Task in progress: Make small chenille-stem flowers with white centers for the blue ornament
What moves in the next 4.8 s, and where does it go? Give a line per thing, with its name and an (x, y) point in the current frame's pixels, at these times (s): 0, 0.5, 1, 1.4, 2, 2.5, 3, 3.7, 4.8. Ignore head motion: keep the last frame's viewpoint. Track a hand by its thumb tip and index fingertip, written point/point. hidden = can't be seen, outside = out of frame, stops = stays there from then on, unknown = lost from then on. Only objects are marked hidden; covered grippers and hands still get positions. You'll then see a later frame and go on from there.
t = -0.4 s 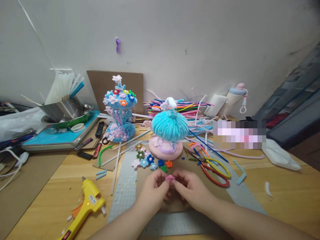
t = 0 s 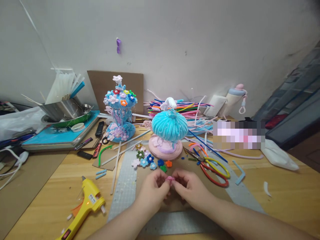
right hand: (170, 180)/(172, 187) (170, 180)/(172, 188) (171, 184)/(172, 193) (172, 182)/(174, 191) (171, 176)/(167, 179) (171, 180)/(171, 186) (174, 182)/(174, 188) (171, 181)/(174, 190) (172, 175)/(170, 179)

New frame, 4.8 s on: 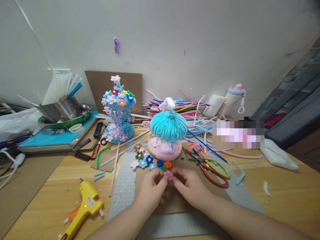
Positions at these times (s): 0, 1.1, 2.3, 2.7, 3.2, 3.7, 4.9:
small pink chenille flower: (169, 175) (169, 184) (170, 172) (169, 173) (169, 179) (169, 181) (168, 182)
left hand: (169, 175)/(168, 182) (167, 185)/(167, 190) (152, 163)/(149, 159) (162, 175)/(164, 172) (167, 174)/(168, 179) (168, 180)/(169, 183) (169, 183)/(170, 187)
right hand: (172, 176)/(169, 181) (171, 185)/(176, 194) (177, 174)/(173, 176) (171, 172)/(173, 174) (169, 177)/(169, 184) (169, 180)/(171, 188) (172, 184)/(176, 192)

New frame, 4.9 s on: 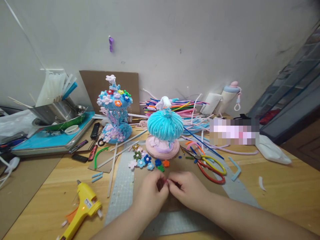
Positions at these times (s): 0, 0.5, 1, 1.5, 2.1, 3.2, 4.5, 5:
left hand: (167, 182)/(168, 185) (166, 180)/(165, 184) (165, 179)/(166, 181) (165, 177)/(167, 179) (166, 183)/(165, 185) (166, 177)/(166, 182) (166, 178)/(167, 182) (166, 182)/(167, 187)
right hand: (170, 182)/(174, 190) (168, 179)/(170, 188) (167, 179)/(167, 183) (167, 175)/(169, 184) (169, 182)/(173, 191) (168, 178)/(168, 185) (168, 178)/(169, 185) (170, 182)/(170, 189)

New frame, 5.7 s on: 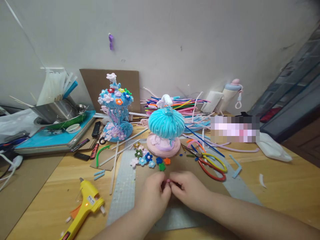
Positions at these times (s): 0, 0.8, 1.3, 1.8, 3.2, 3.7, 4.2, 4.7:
small pink chenille flower: (168, 181) (168, 169) stops
white chenille stem: (204, 134) (204, 134) (204, 134) (204, 134) (204, 134) (205, 131) (237, 114) (219, 180)
left hand: (168, 182)/(169, 188) (152, 160)/(154, 163) (133, 152)/(135, 152) (116, 156)/(115, 155) (148, 167)/(154, 171) (154, 166)/(157, 169) (158, 168)/(160, 173) (161, 169)/(165, 168)
right hand: (170, 182)/(175, 189) (176, 162)/(175, 169) (175, 168)/(174, 173) (187, 150)/(183, 155) (219, 123)/(214, 119) (207, 126)/(202, 129) (252, 102)/(240, 97) (195, 166)/(196, 164)

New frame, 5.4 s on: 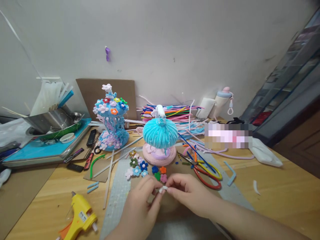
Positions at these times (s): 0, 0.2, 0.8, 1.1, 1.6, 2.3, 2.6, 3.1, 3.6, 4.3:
left hand: (161, 192)/(165, 194) (163, 193)/(166, 195) (167, 192)/(164, 197) (161, 190)/(164, 194) (162, 193)/(166, 195) (164, 190)/(167, 190) (162, 191)/(167, 190) (161, 188)/(162, 193) (162, 193)/(165, 198) (164, 196)/(166, 203)
right hand: (167, 190)/(166, 194) (168, 191)/(168, 197) (172, 194)/(173, 200) (173, 192)/(172, 197) (171, 194)/(171, 199) (172, 193)/(171, 197) (171, 192)/(168, 195) (173, 196)/(171, 201) (171, 190)/(166, 193) (173, 188)/(166, 189)

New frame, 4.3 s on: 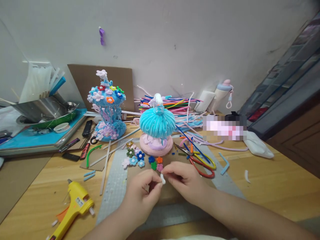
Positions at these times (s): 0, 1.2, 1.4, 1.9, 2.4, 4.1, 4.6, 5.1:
white chenille stem: (163, 179) (163, 184) (161, 178) (162, 181) (160, 177) outside outside (131, 228)
left hand: (159, 183)/(161, 189) (164, 188)/(161, 192) (159, 180)/(156, 184) (157, 184)/(158, 189) (157, 177)/(155, 183) outside unknown
right hand: (168, 176)/(162, 176) (167, 178)/(163, 181) (169, 178)/(162, 181) (168, 191)/(164, 193) (167, 181)/(161, 183) outside unknown

